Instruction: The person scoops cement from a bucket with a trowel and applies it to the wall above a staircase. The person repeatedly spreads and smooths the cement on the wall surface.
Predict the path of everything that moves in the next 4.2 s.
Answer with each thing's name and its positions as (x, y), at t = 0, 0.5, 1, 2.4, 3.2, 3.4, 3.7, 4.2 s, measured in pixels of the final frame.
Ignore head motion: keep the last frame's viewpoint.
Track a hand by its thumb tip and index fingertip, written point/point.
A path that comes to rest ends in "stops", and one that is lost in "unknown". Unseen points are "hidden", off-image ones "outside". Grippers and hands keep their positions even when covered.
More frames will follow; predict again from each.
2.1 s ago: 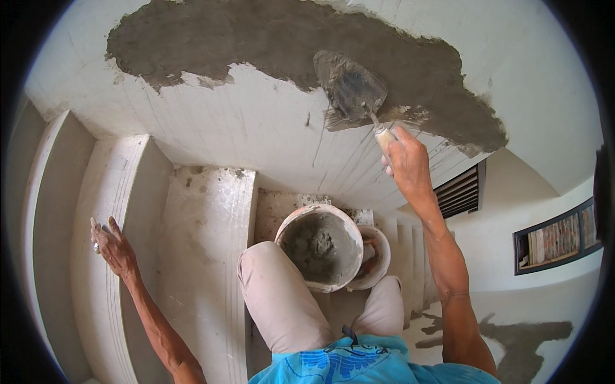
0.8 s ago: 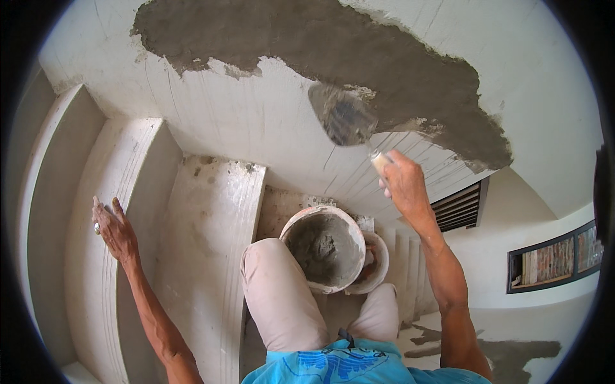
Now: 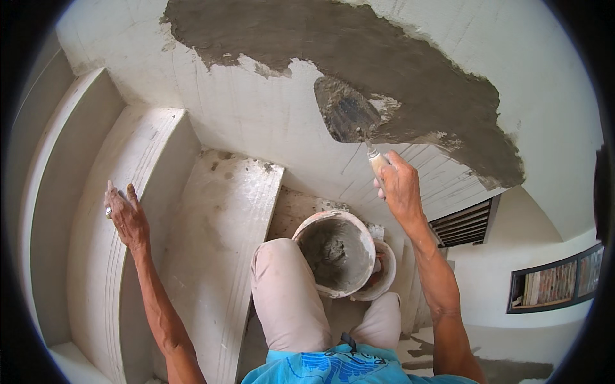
metal trowel with wooden handle: (352, 118) (329, 126) (317, 120) (284, 101) (248, 62) (243, 61) (235, 82) (233, 67)
right hand: (385, 166)/(385, 176) (364, 166)/(365, 177) (352, 158)/(356, 170) (304, 178)/(306, 137) (264, 130)/(268, 91) (267, 128)/(267, 88) (265, 136)/(263, 99) (263, 129)/(261, 90)

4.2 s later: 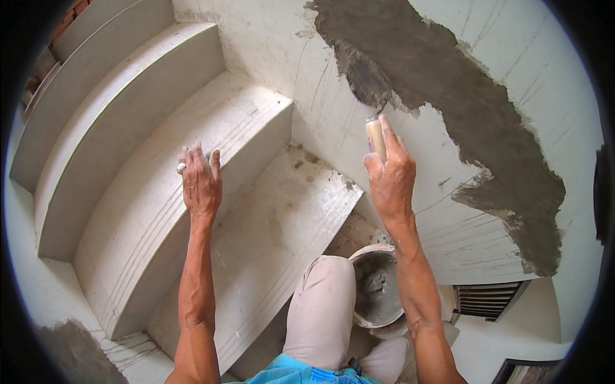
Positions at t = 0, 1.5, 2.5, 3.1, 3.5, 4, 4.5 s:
metal trowel with wooden handle: (368, 84) (345, 49) (332, 52) (338, 25) (330, 30) (329, 43) (331, 47)
right hand: (376, 154)/(386, 118) (356, 114)/(362, 78) (339, 127)/(346, 112) (329, 92)/(348, 61) (329, 101)/(345, 68) (330, 112)/(347, 77) (340, 116)/(353, 81)

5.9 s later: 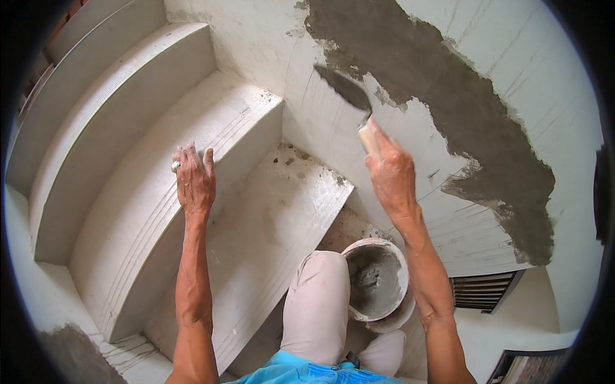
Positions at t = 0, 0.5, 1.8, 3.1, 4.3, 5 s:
metal trowel with wooden handle: (350, 94) (359, 92) (350, 68) (403, 140) (454, 207) (464, 198)
left hand: (211, 150)/(190, 143) (211, 150)/(191, 143) (208, 149)/(188, 142) (207, 148)/(188, 141) (203, 146)/(184, 139) (198, 148)/(184, 140)
right hand: (375, 153)/(377, 120) (388, 148)/(390, 115) (377, 126)/(379, 105) (431, 189)/(427, 157) (469, 256)/(474, 227) (464, 259)/(474, 230)

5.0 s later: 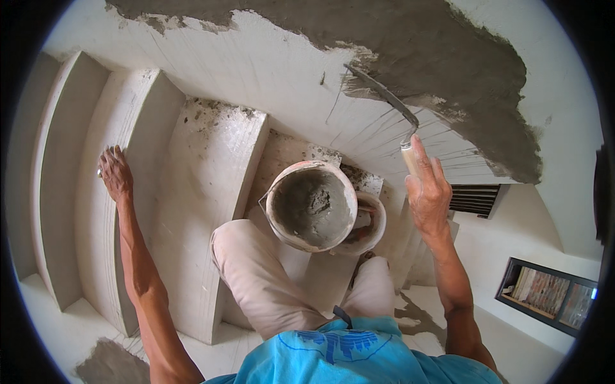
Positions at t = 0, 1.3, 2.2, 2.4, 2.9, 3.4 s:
metal trowel with wooden handle: (390, 99) (386, 124) (368, 124) (381, 109) (370, 102) (377, 155)
left hand: (118, 146)/(108, 145) (285, 263)/(269, 231) (289, 300)/(270, 286) (288, 301)/(270, 288) (294, 294)/(274, 280) (297, 292)/(278, 279)
right hand: (409, 176)/(410, 140) (416, 178)/(412, 150) (391, 169)/(384, 139) (397, 170)/(395, 139) (394, 165)/(388, 134) (396, 208)/(397, 183)

